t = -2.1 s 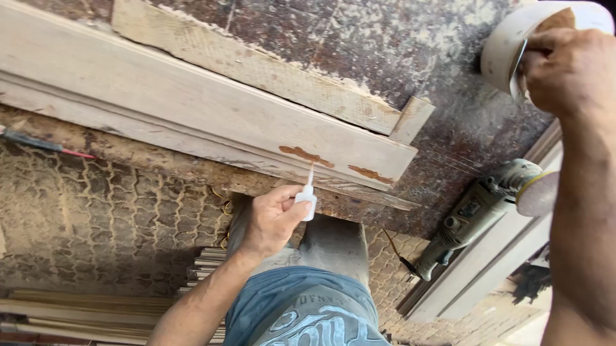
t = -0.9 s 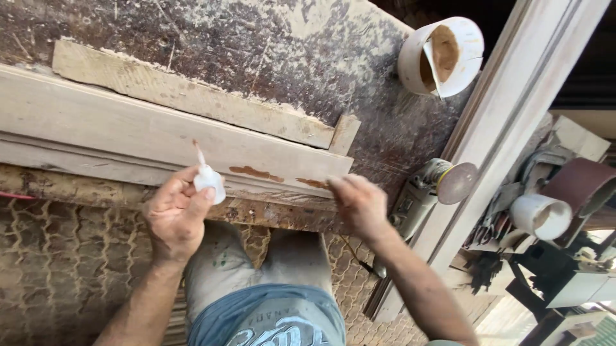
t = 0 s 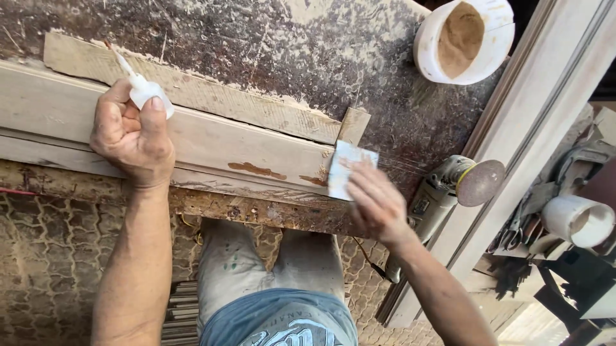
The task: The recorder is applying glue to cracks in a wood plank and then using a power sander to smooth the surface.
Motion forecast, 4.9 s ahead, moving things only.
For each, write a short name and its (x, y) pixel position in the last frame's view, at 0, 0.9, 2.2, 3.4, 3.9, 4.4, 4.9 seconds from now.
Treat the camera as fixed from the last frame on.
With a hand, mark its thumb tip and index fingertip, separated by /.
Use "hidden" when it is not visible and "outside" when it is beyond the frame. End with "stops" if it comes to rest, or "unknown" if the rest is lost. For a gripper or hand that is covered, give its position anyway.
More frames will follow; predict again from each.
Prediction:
small white glue bottle: (148, 94) (147, 101) (140, 111) (203, 209) (247, 210) (270, 208) (331, 214)
blue sandpaper piece: (350, 171) (322, 202) (281, 182) (268, 191) (375, 174) (379, 174) (382, 174)
left hand: (149, 97)/(137, 84) (158, 104)/(146, 91) (138, 120)/(131, 114) (209, 213)/(206, 202) (252, 213)/(248, 208) (275, 213)/(273, 215) (332, 218)/(325, 220)
right hand: (350, 196)/(350, 180) (329, 214)/(323, 190) (284, 198)/(283, 166) (296, 202)/(273, 176) (370, 183)/(382, 162) stops

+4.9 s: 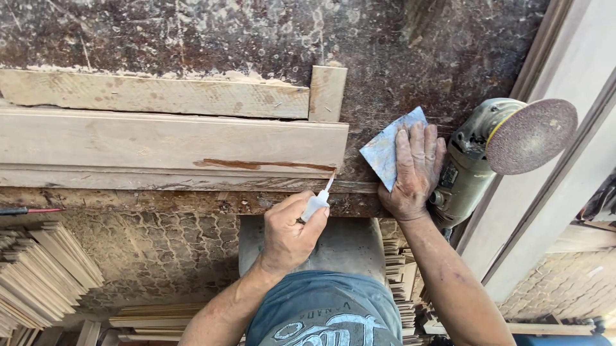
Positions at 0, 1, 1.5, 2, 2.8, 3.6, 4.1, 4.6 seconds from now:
small white glue bottle: (316, 205) (406, 73) (461, 66) stops
blue sandpaper piece: (393, 147) (416, 112) (445, 127) stops
long pale grooved wood plank: (164, 144) (164, 144) (95, 112) (155, 92) (77, 108) (34, 91) stops
left hand: (324, 208)/(317, 210) (407, 91)/(409, 61) (297, 159)/(273, 134) outside outside unknown
right hand: (392, 159)/(404, 132) (351, 177)/(394, 137) (340, 198)/(363, 166) (289, 148)/(321, 140) unknown

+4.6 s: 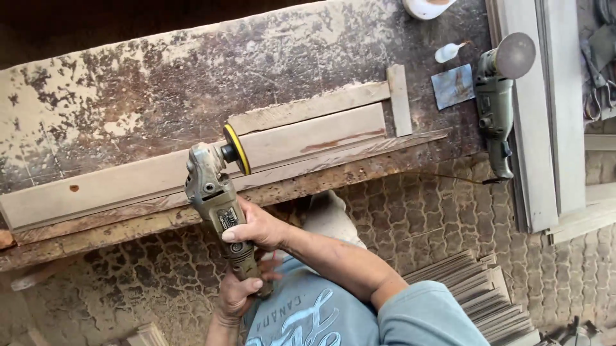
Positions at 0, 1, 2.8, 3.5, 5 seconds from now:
small white glue bottle: (448, 52) (448, 52) (448, 52) (433, 136) (314, 175)
olive power sander with red cord: (223, 213) (340, 179) hidden (155, 238) (155, 238)
long pale grooved wood plank: (193, 173) (193, 173) (193, 173) (193, 173) (256, 166)
left hand: (262, 275)/(265, 243) (338, 229)/(333, 230) unknown
right hand: (226, 235)/(211, 206) (335, 194)/(329, 189) (447, 118)/(461, 109) (428, 141)/(431, 130) (340, 120)/(341, 118)

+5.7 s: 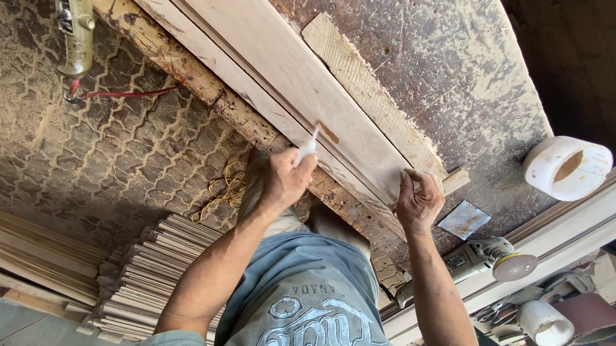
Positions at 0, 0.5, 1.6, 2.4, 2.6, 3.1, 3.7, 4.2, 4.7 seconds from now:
small white glue bottle: (306, 152) (314, 167) (250, 25) (257, 19) (259, 18) (266, 40) (295, 155) (293, 160) (344, 211)
blue sandpaper piece: (464, 220) (464, 220) (316, 141) (354, 172) (290, 110) (337, 159) (444, 210) (456, 213) (455, 220)
long pale grooved wood plank: (284, 82) (308, 83) (275, 72) stops
left hand: (313, 156)/(308, 170) (321, 175)/(322, 177) (253, 27)/(259, 30) (260, 23)/(267, 26) (265, 24)/(273, 22) (279, 51)/(283, 49) (313, 163)/(308, 171) (313, 170)/(310, 176) (369, 223)/(359, 224)
right hand: (403, 173)/(406, 175) (381, 181)/(385, 176) (325, 168)/(321, 130) (346, 191)/(344, 155) (301, 150)/(293, 103) (338, 182)/(337, 146) (437, 221)/(446, 202) (440, 222)/(460, 207) (439, 228)/(460, 216)

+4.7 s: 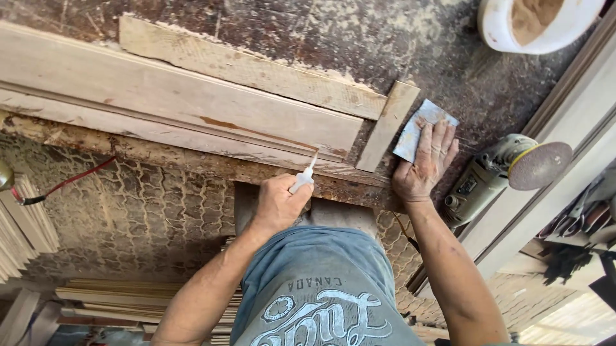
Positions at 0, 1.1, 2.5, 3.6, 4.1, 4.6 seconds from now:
small white glue bottle: (303, 180) (370, 174) (477, 144) stops
blue sandpaper piece: (424, 132) (532, 154) stops
olive power sander with red cord: outside outside (57, 172) (245, 168) (301, 180) (311, 188)
left hand: (308, 185)/(304, 189) (368, 214)/(370, 202) outside (227, 248)/(230, 242) (292, 259)/(282, 251) (294, 262)/(282, 254)
right hand: (413, 149)/(430, 124) (366, 193)/(378, 174) outside/(26, 158) (246, 229)/(255, 196) (333, 238)/(335, 209) (333, 241)/(330, 212)

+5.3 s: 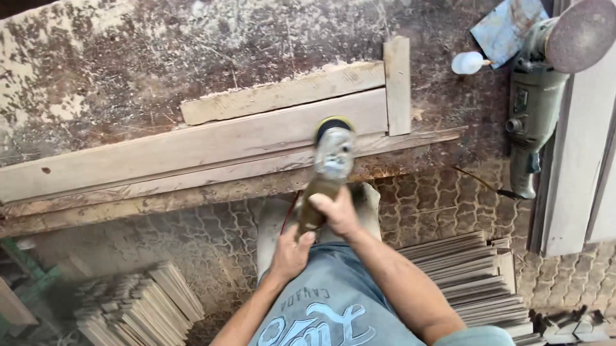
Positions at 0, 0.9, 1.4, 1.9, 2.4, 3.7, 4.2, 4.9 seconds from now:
olive power sander with red cord: (326, 177) (261, 178) (296, 164) (200, 160) outside (222, 176) (207, 196) outside
left hand: (313, 233)/(310, 227) (257, 238)/(262, 235) (282, 221)/(282, 218) (191, 217)/(205, 210) (39, 254)/(66, 262) (203, 232)/(212, 231) (186, 255)/(200, 245) (5, 293)/(44, 288)
right hand: (314, 196)/(311, 180) (242, 207)/(245, 192) (280, 187)/(278, 175) (185, 180)/(190, 171) outside (213, 192)/(216, 178) (206, 209)/(211, 192) outside

